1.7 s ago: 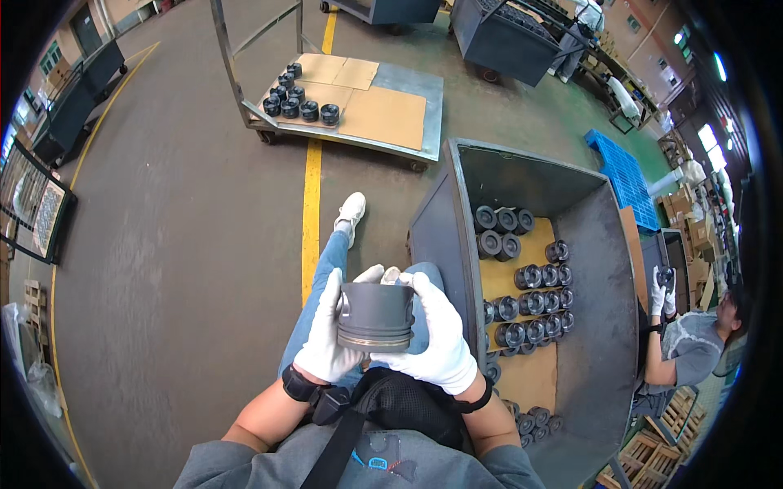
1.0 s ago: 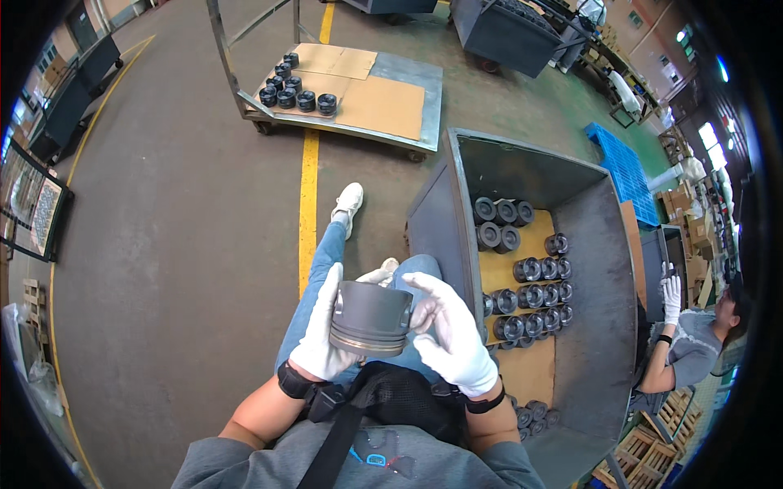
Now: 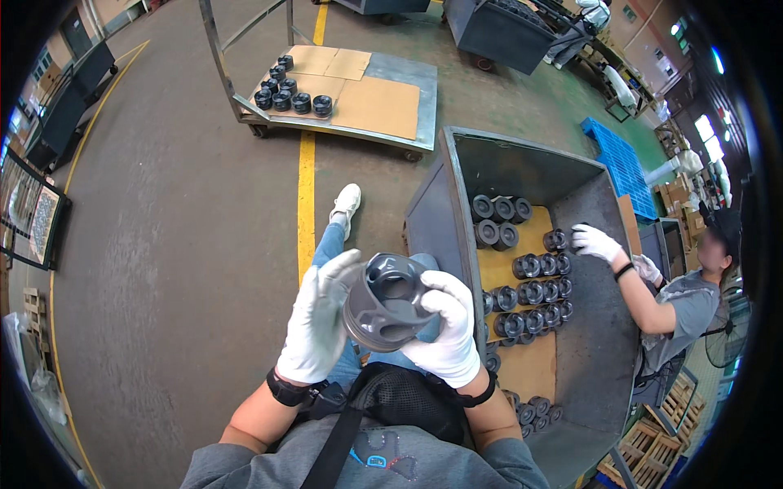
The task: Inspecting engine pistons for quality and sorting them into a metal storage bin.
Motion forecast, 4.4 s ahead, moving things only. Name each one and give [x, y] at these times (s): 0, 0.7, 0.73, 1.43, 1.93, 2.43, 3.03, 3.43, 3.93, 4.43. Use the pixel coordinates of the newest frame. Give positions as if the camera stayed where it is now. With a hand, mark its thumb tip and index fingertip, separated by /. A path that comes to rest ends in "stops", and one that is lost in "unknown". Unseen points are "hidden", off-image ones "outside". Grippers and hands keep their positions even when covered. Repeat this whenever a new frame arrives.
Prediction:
dark gray engine piston: [388, 302] [392, 306] [389, 308] [363, 329] [347, 295] [426, 294] [540, 262] [499, 272] [506, 273] [506, 273]
dark gray engine piston: [486, 232] [486, 232] [486, 232] [486, 232] [486, 232] [486, 232] [486, 232] [486, 232] [486, 232] [489, 256]
left hand: [311, 267]/[360, 254] [347, 271]/[404, 277] [343, 269]/[402, 273] [313, 269]/[379, 274] [327, 258]/[388, 262] [388, 308]/[396, 272] [385, 366]/[405, 358] [389, 349]/[405, 343] [400, 338]/[410, 336] [406, 360]/[420, 352]
right hand: [398, 331]/[423, 300] [384, 344]/[422, 286] [382, 345]/[417, 290] [388, 378]/[418, 299] [377, 357]/[417, 269] [430, 323]/[440, 261] [527, 270]/[549, 262] [487, 276]/[511, 269] [473, 250]/[481, 240] [487, 255]/[493, 265]

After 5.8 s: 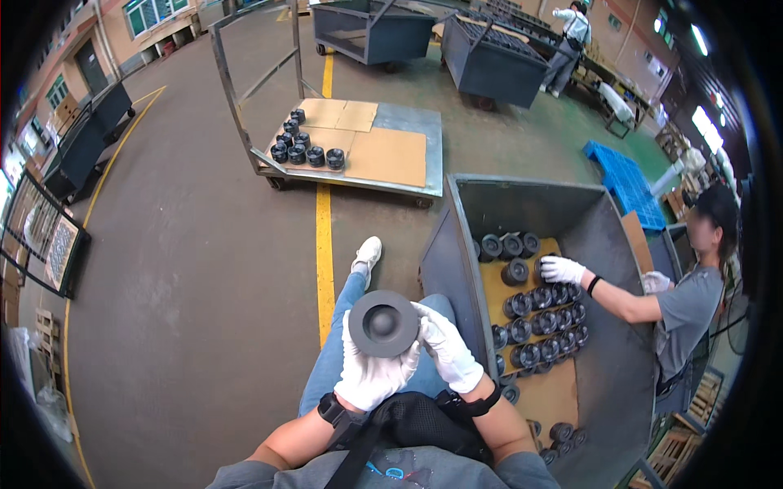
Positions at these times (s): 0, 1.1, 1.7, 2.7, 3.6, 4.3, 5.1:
dark gray engine piston: [384, 324] [396, 338] [392, 341] [410, 329] [385, 338] [397, 332] [368, 348]
left hand: [347, 314]/[395, 311] [389, 335]/[424, 329] [350, 318]/[408, 311] [355, 316]/[369, 285] [347, 305]/[389, 300] [340, 308]/[375, 289] [349, 306]/[402, 311]
right hand: [419, 322]/[405, 304] [398, 379]/[420, 318] [402, 376]/[416, 316] [408, 353]/[432, 298] [393, 373]/[419, 304] [412, 353]/[421, 317] [386, 395]/[407, 302]

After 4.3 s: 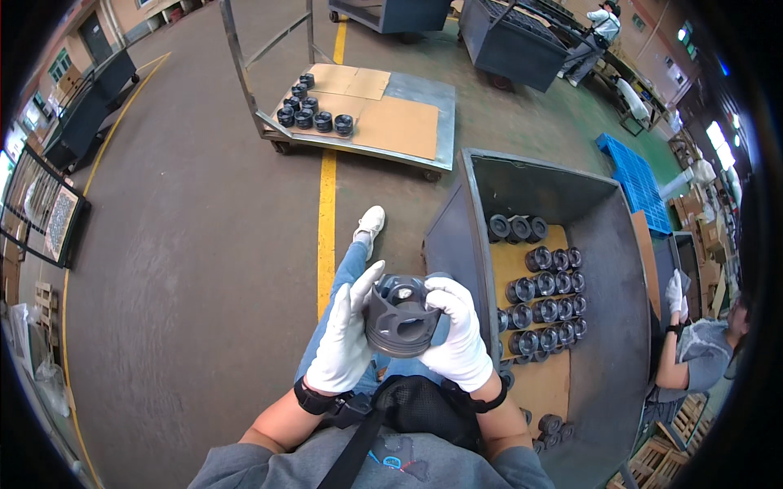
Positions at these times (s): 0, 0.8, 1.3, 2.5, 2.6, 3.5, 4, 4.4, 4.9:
dark gray engine piston: [401, 315] [374, 335] [391, 339] [530, 242] [508, 265] [497, 290] stops
dark gray engine piston: [479, 226] [479, 226] [479, 226] [479, 226] [479, 226] [475, 231] [534, 242] [455, 310] [358, 327]
left hand: [341, 284]/[379, 265] [349, 282]/[406, 290] [356, 282]/[405, 297] [374, 356]/[376, 375] [375, 348]/[373, 369] [375, 332]/[372, 352] [373, 353]/[381, 364] [394, 274]/[425, 256] [316, 290]/[373, 269]
right hand: [413, 336]/[427, 299] [385, 380]/[415, 283] [386, 385]/[410, 286] [517, 247]/[542, 241] [500, 264]/[521, 264] [469, 245]/[471, 242] [515, 282]/[524, 273] [468, 345]/[461, 330] [397, 342]/[394, 301]

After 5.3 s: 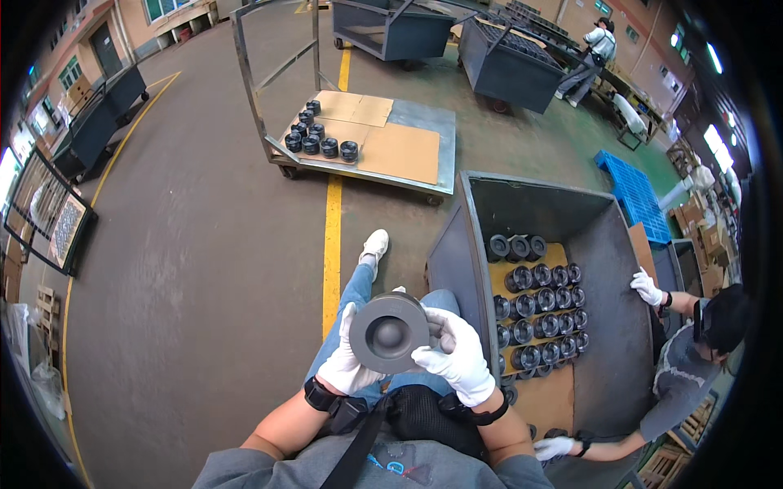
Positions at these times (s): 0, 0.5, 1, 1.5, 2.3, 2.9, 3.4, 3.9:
dark gray engine piston: [389, 334] [418, 320] [397, 327] [381, 331] [396, 351] [387, 347] [393, 328] [403, 330]
left hand: [350, 300]/[404, 297] [373, 295]/[416, 306] [373, 297]/[423, 304] [360, 303]/[406, 312] [377, 322]/[402, 324] [377, 327]/[416, 345] [366, 303]/[381, 297] [370, 302]/[387, 292]
right hand: [410, 357]/[418, 311] [438, 331]/[432, 304] [413, 360]/[435, 305] [401, 363]/[423, 303] [414, 343]/[412, 337] [431, 346]/[405, 319] [397, 364]/[424, 287] [397, 356]/[426, 293]

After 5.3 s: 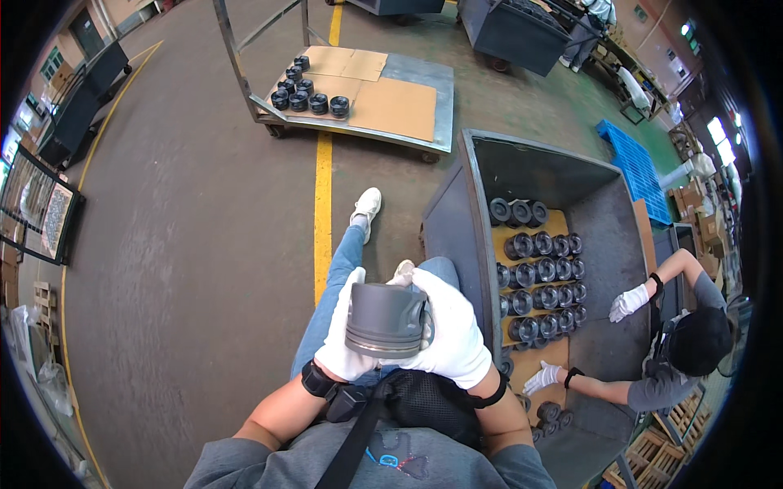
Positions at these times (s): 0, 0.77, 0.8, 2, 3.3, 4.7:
dark gray engine piston: [387, 320] [399, 332] [403, 334] [391, 316] [399, 317] [389, 331]
left hand: [351, 274]/[402, 277] [374, 283]/[421, 296] [379, 282]/[425, 297] [359, 270]/[390, 278] [365, 295]/[391, 288] [346, 279]/[392, 285]
right hand: [386, 348]/[419, 275] [411, 334]/[412, 303] [414, 326]/[413, 306] [436, 310]/[449, 262] [428, 307]/[429, 279] [475, 299]/[461, 279]

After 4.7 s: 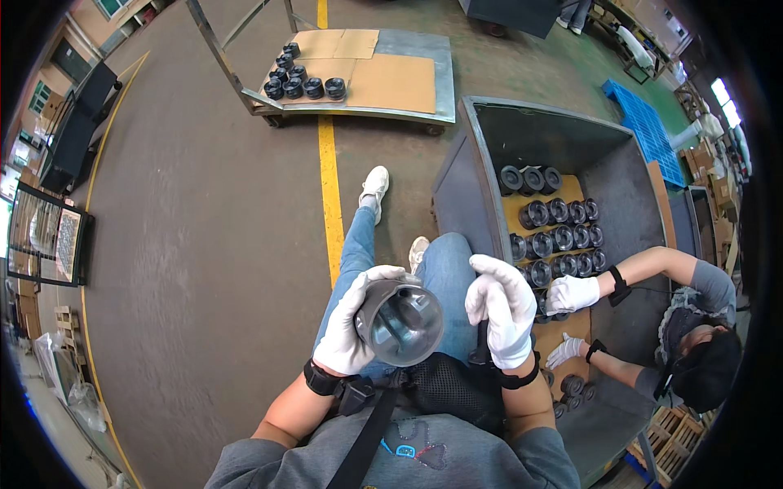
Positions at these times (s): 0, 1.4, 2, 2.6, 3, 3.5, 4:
dark gray engine piston: [399, 322] [385, 339] [394, 307] [366, 316] [360, 308] [384, 329] [370, 330]
left hand: [350, 271]/[399, 272] [344, 278]/[403, 293] [365, 272]/[388, 266] [333, 283]/[344, 271] [318, 274]/[342, 266] [349, 287]/[379, 282] [322, 288]/[365, 279]
right hand: [487, 284]/[470, 263] [458, 303]/[466, 295] [392, 352]/[405, 327] [408, 330]/[388, 329] [415, 339]/[391, 332] [398, 303]/[404, 294] [465, 331]/[442, 321]

